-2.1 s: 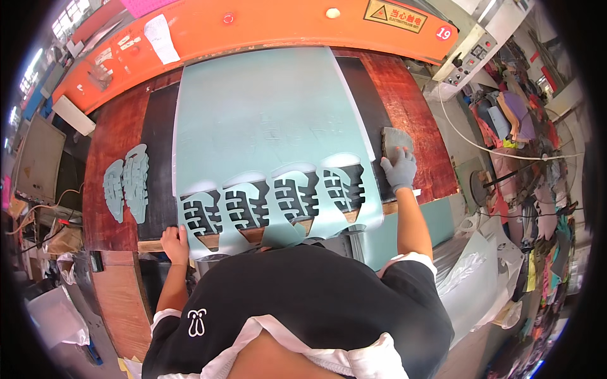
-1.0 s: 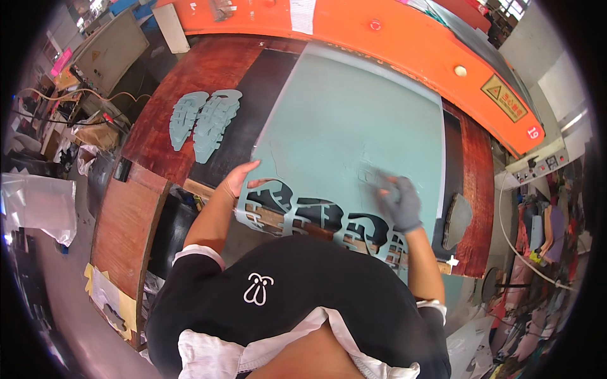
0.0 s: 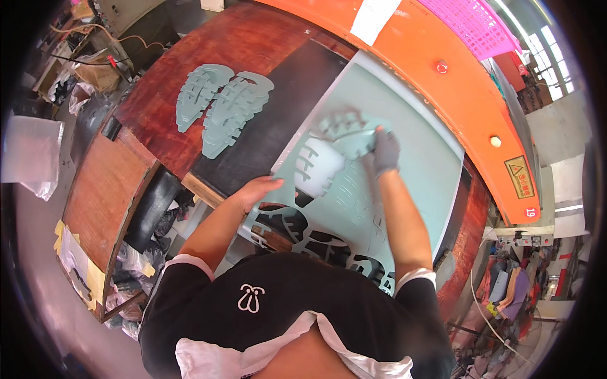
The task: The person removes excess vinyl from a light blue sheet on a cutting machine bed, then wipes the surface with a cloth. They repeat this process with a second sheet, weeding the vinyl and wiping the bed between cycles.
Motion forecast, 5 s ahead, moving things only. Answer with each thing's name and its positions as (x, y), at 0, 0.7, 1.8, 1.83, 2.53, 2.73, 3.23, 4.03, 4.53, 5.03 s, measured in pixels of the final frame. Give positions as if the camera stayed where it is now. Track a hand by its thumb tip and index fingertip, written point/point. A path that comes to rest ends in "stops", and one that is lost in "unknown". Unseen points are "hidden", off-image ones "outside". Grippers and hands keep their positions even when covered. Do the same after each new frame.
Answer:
light blue vinyl sheet: (370, 185) (376, 191) (375, 184) (375, 185) (381, 192) (381, 192) (379, 179) (377, 190) (380, 188) (379, 185)
bunch of light blue cut-out pieces: (349, 135) (354, 191) (397, 136) (397, 137) (392, 212) (391, 215) (387, 209) (456, 213) (415, 239) (440, 203)
left hand: (282, 180)/(291, 185) (273, 191)/(272, 179) (326, 225)/(337, 232) (325, 224)/(336, 232) (341, 258)/(343, 253) (359, 245)/(365, 246) (362, 247)/(364, 249) (365, 252)/(372, 256) (391, 260)/(397, 261) (394, 256)/(408, 245)
right hand: (372, 130)/(372, 133) (351, 212)/(352, 206) (424, 127)/(419, 135) (430, 125)/(425, 133) (387, 236)/(390, 229) (384, 237)/(386, 230) (401, 217)/(398, 215) (455, 229)/(455, 227) (406, 269)/(413, 257) (460, 202)/(456, 199)

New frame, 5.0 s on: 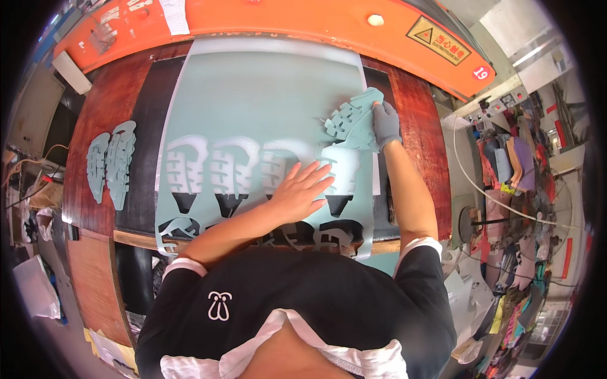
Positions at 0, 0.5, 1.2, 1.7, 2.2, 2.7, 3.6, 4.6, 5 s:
grey metal cutting die: (400, 196) (400, 196) (400, 196) (400, 196) (400, 196) (400, 196) (400, 196) (401, 187) (401, 184)
light blue vinyl sheet: (268, 142) (268, 139) (257, 129) (257, 129) (257, 129) (264, 142) (258, 171) (262, 157) (262, 157)
bunch of light blue cut-out pieces: (354, 118) (409, 72) (272, 188) (120, 91) (122, 162) stops
left hand: (318, 203)/(326, 183) (318, 199)/(322, 177) (267, 190)/(258, 162) (169, 222)/(164, 216) (171, 228)/(166, 226) (170, 198)/(175, 197) (162, 235)/(164, 235) (200, 168)/(197, 152) (170, 201)/(168, 189)
right hand: (375, 104)/(371, 104) (436, 65)/(427, 68) (280, 184)/(273, 173) (117, 89)/(121, 83) (145, 173)/(139, 159) (378, 194)/(386, 198) (374, 205)/(375, 205) (391, 187)/(412, 184) (399, 172)/(410, 167)

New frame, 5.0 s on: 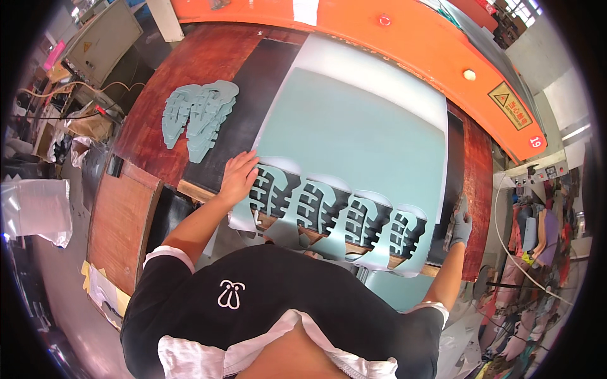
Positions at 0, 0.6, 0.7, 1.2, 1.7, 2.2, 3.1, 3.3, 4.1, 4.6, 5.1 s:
grey metal cutting die: (457, 220) (310, 114) (304, 118) (302, 120) (302, 118) (303, 120) (291, 114) stops
light blue vinyl sheet: (346, 166) (346, 166) (346, 166) (346, 166) (346, 166) (346, 166) (348, 157) (345, 159) (304, 285) stops
red wooden sliding table with black mat: (318, 142) (318, 142) (318, 142) (318, 142) (318, 142) (318, 142) (322, 145) (325, 144) (314, 155) (302, 177) (275, 243)
left hand: (255, 172)/(257, 160) (261, 171)/(265, 163) (261, 171)/(265, 163) (282, 113)/(284, 99) (291, 87)/(298, 86) (291, 88)/(296, 86) (237, 179)/(228, 186) (234, 167)/(227, 175) (225, 158)/(221, 164) (225, 196)/(220, 201) (222, 285)/(218, 290)
right hand: (455, 210)/(463, 209) (303, 117)/(328, 108) (297, 118)/(322, 109) (304, 169)/(320, 138) (297, 166)/(315, 138) (301, 165)/(319, 140) (397, 223)/(405, 221) (410, 202)/(414, 198) (418, 205)/(419, 208) (419, 239)/(418, 238) (400, 311)/(399, 308)

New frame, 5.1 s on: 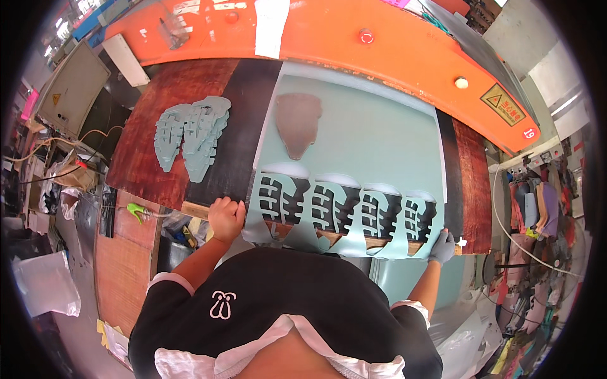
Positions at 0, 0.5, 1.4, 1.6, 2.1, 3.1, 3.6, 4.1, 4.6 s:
grey metal cutting die: (298, 122) (298, 122) (339, 154) (350, 166) (343, 167) (333, 168) stops
red wooden sliding table with black mat: (308, 156) (297, 179) (297, 179) (297, 179) (297, 179) (327, 218) (323, 227) (321, 240) (314, 268)
left hand: (243, 207)/(235, 217) (252, 203)/(249, 194) (271, 181)/(271, 167) (270, 180)/(270, 166) (268, 179)/(268, 164) (241, 232)/(235, 236) (229, 219)/(224, 224) (226, 221)/(220, 225) (229, 269)/(223, 274)
right hand: (449, 232)/(445, 236) (406, 206)/(422, 198) (327, 159)/(348, 141) (332, 174)/(355, 153) (325, 176)/(349, 158) (414, 254)/(421, 251) (453, 241)/(449, 236) (429, 246)/(429, 246) (431, 277)/(428, 276)

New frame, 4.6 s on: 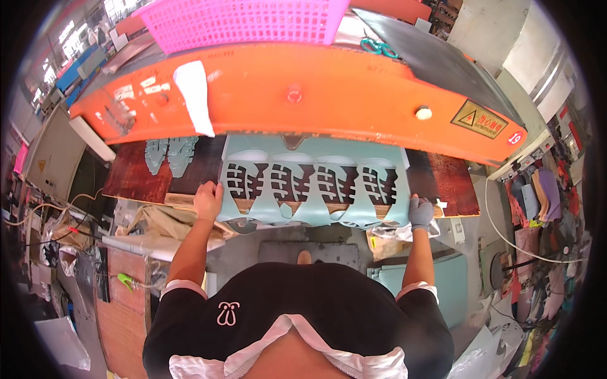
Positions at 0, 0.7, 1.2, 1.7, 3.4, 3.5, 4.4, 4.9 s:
grey metal cutting die: (293, 142) (293, 142) (302, 216) (347, 218) (329, 231) stops
red wooden sliding table with black mat: (294, 175) (279, 236) (280, 246) (280, 246) (289, 279) (290, 282) (290, 311) (287, 325)
left hand: (220, 184)/(214, 193) (219, 299)/(214, 305) (268, 256)/(264, 238) (270, 258)/(268, 241) (196, 301)/(192, 296) (195, 299)/(192, 296) (185, 290)/(183, 293) (186, 308)/(182, 311)
right hand: (415, 195)/(414, 201) (428, 280)/(431, 277) (274, 243)/(302, 214) (328, 233)/(350, 209) (408, 300)/(418, 295) (407, 299)/(418, 293) (407, 293)/(408, 296) (409, 314)/(408, 312)

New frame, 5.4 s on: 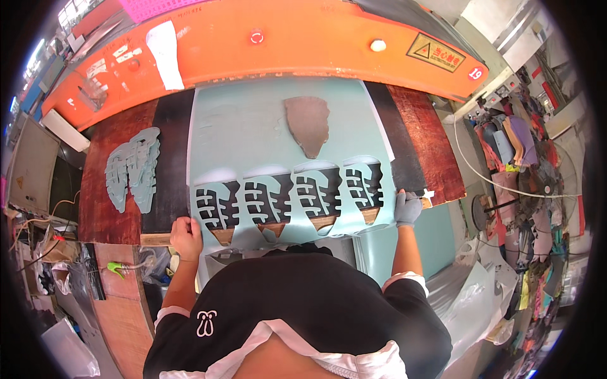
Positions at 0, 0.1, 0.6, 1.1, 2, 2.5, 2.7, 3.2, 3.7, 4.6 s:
grey metal cutting die: (307, 123) (307, 123) (307, 158) (329, 152) (351, 158) (349, 157) (349, 157) (349, 157) hidden hidden
red wooden sliding table with black mat: (272, 159) (272, 166) (283, 188) (283, 188) (283, 188) (277, 190) (279, 187) (292, 223) (271, 213) (278, 227)
left hand: (193, 219)/(191, 223) (193, 230)/(191, 234) (203, 240)/(192, 228) (282, 206)/(279, 189) (279, 209)/(276, 191) (276, 207)/(273, 191) (276, 205)/(273, 189) (230, 208)/(225, 194) (154, 254)/(154, 257) (137, 258)/(134, 265)
right hand: (401, 191)/(400, 196) (402, 202)/(401, 207) (288, 174)/(310, 149) (322, 150)/(328, 137) (368, 162)/(377, 150) (397, 235)/(401, 234) (399, 234)/(399, 236) (393, 228)/(393, 231) (420, 214)/(408, 210) (372, 238)/(372, 240)

